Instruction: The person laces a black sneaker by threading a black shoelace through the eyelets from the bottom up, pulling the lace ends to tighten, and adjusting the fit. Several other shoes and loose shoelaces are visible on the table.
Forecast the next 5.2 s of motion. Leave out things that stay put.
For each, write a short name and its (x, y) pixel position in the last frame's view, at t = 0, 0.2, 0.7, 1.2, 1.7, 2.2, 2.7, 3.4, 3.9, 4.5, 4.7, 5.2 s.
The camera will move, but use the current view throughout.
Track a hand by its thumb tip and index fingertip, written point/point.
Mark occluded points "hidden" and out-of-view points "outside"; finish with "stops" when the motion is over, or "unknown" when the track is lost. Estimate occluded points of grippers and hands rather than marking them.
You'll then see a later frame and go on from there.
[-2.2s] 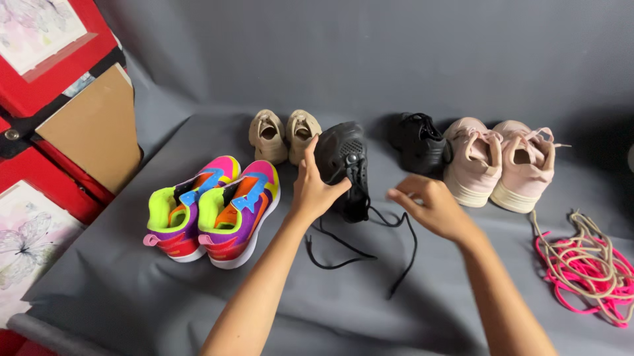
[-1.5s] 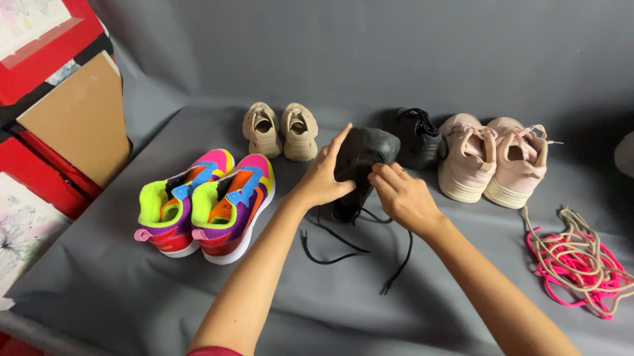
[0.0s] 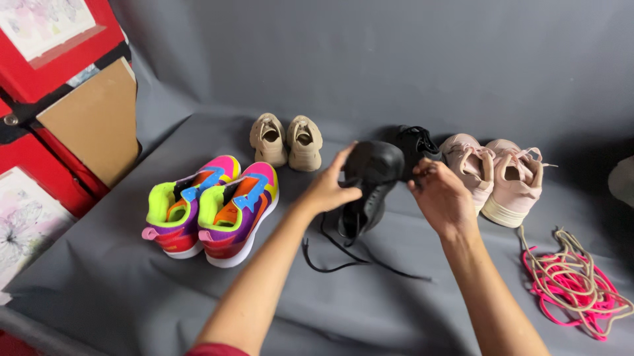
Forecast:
black sneaker: (369, 188) (371, 186) (369, 186) (381, 187) (380, 189) (383, 188) (378, 187) (378, 179) (366, 176) (389, 172) (388, 169) (366, 163)
black shoelace: (362, 242) (383, 204) (380, 224) (377, 237) (434, 199) (396, 237) (393, 233) (385, 230) (393, 226) (397, 204) (397, 212) (381, 215)
left hand: (358, 192)/(355, 140) (362, 192)/(357, 142) (369, 197)/(359, 139) (377, 202)/(369, 145) (374, 202)/(367, 145) (378, 203)/(370, 146) (375, 200)/(361, 143) (378, 209)/(364, 149) (371, 199)/(347, 153) (372, 184)/(374, 136) (367, 184)/(373, 133) (367, 186)/(341, 145)
right hand: (421, 177)/(416, 180) (426, 178)/(424, 184) (447, 171)/(445, 172) (401, 202)/(401, 181) (523, 153)/(524, 154) (403, 199)/(410, 199) (436, 193)/(440, 182) (392, 182)/(395, 173) (380, 193)/(380, 186) (383, 236)/(404, 248) (383, 259)/(404, 272) (380, 184)/(388, 170)

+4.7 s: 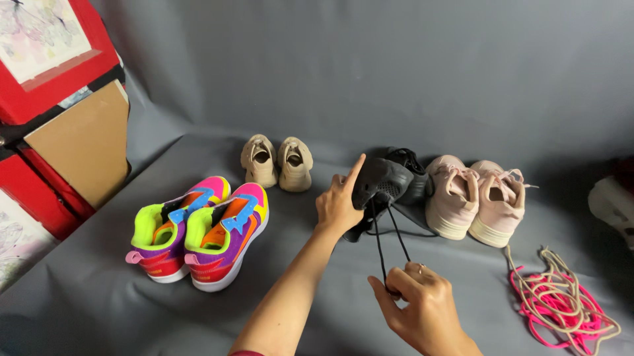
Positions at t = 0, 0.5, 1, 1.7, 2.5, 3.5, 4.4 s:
black sneaker: (377, 190) (356, 184) (342, 181) (346, 187) (345, 188) (369, 194) (356, 189)
black shoelace: (388, 235) (372, 237) (368, 213) (378, 262) (380, 259) (399, 275) (376, 265)
left hand: (358, 205)/(362, 155) (357, 207)/(331, 167) (338, 200)/(316, 171) (351, 213)/(310, 175) (351, 217)/(311, 179) (356, 198)/(344, 172) (350, 202)/(334, 182)
right hand: (375, 284)/(397, 297) (370, 206)/(377, 192) (346, 205)/(349, 202) (361, 213)/(369, 203) (354, 203)/(361, 199) (379, 251)/(385, 247) (356, 204)/(355, 198)

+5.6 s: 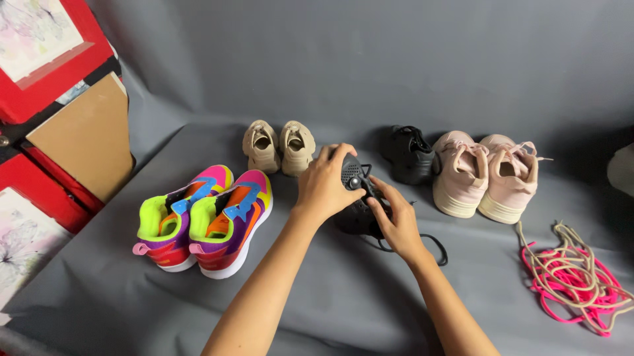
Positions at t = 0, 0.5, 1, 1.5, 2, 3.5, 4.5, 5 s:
black sneaker: (359, 198) (350, 198) (346, 197) (334, 198) (318, 193) (340, 198) (350, 173) (350, 187)
black shoelace: (416, 242) (439, 225) (354, 244) (396, 220) (407, 230) (406, 241) (419, 245) (423, 282)
left hand: (359, 192)/(352, 155) (338, 177)/(323, 151) (329, 176)/(314, 153) (313, 184)/(291, 173) (309, 184)/(286, 175) (327, 183)/(314, 169) (319, 171)/(303, 174) (321, 178)/(306, 174)
right hand: (370, 200)/(374, 177) (383, 204)/(383, 201) (358, 294)/(364, 297) (417, 231)/(428, 234) (313, 187)/(313, 186) (333, 181)/(334, 181) (327, 229)/(332, 223) (405, 248)/(414, 228)

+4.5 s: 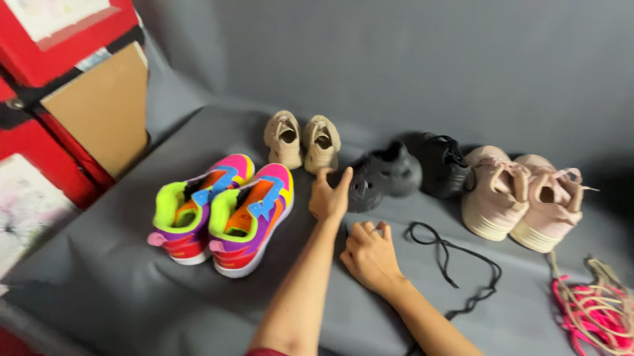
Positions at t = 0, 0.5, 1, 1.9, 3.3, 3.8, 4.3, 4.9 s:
black sneaker: (378, 176) (382, 192) (396, 194) (403, 206) (391, 153) stops
black sneaker: (439, 164) (439, 164) (439, 164) (439, 164) (411, 208) (407, 212) (418, 191) (393, 171)
black shoelace: (456, 265) (449, 302) (520, 307) (615, 286) stops
black shoelace: (448, 148) (448, 148) (448, 148) (448, 148) (423, 191) (420, 197) (440, 202) (429, 203)
left hand: (350, 171)/(331, 172) (353, 179)/(336, 173) (358, 182)/(346, 174) (359, 181)/(354, 174) (375, 188)/(378, 179) (421, 191)/(398, 175) (433, 213)/(408, 163) (416, 202)/(380, 151)
right hand: (355, 235)/(362, 229) (434, 265)/(445, 245) (589, 240)/(571, 226) (432, 244)/(426, 206) (409, 224)/(427, 219) (434, 215)/(443, 192) (447, 225)/(460, 188) (473, 207)/(467, 204)

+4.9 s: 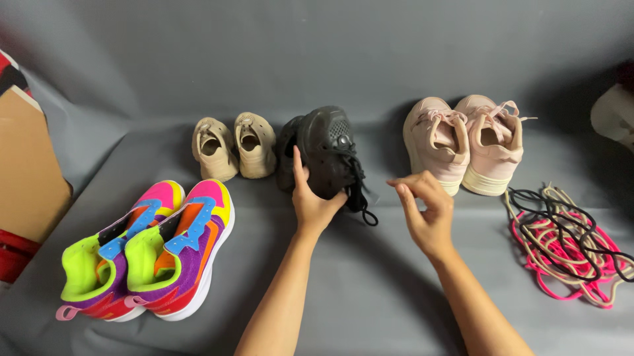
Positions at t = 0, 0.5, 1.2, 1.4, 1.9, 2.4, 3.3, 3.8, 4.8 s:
black sneaker: (330, 156) (315, 152) (343, 160) (343, 161) (321, 153) (345, 161) (351, 164) (364, 170) (339, 165)
black shoelace: (359, 188) (359, 176) (372, 190) (375, 206) (409, 177) (408, 199) (401, 200) (403, 207) (385, 194)
left hand: (349, 189)/(294, 146) (341, 189)/(284, 145) (357, 200)/(309, 146) (355, 198)/(304, 146) (331, 189)/(285, 148) (362, 192)/(306, 149) (355, 188)/(318, 147) (364, 210)/(332, 152) (344, 186)/(314, 151)
right hand: (398, 183)/(392, 181) (456, 169)/(442, 181) (373, 204)/(375, 198) (374, 210)/(372, 194) (509, 165)/(495, 166) (357, 219)/(381, 186) (377, 197)/(378, 163) (369, 209)/(369, 196) (414, 176)/(415, 161)

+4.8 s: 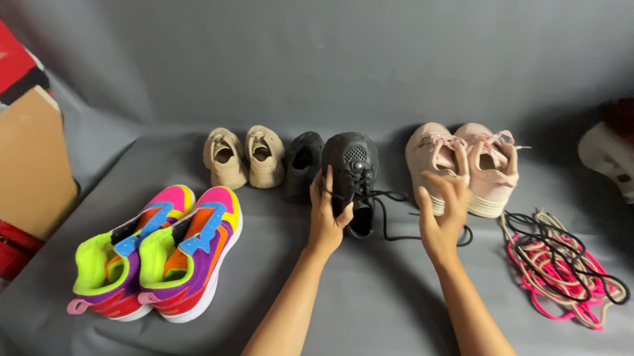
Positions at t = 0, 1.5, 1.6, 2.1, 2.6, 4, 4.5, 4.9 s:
black sneaker: (352, 180) (352, 172) (353, 172) (356, 169) (342, 173) (358, 179) (363, 180) (367, 181)
black shoelace: (394, 210) (391, 204) (390, 205) (391, 205) (388, 213) (413, 211) (405, 211) (398, 211)
left hand: (356, 200)/(329, 166) (353, 195)/(348, 192) (353, 196)/(349, 192) (343, 190)/(342, 190) (343, 194)/(334, 189) (357, 213)/(332, 171) (356, 215)/(337, 173) (373, 214)/(335, 174)
right hand: (423, 194)/(424, 180) (372, 205)/(373, 198) (368, 206)/(371, 195) (361, 222)/(351, 209) (434, 194)/(427, 190) (380, 208)/(395, 184) (389, 202)/(393, 193) (393, 208)/(394, 203)

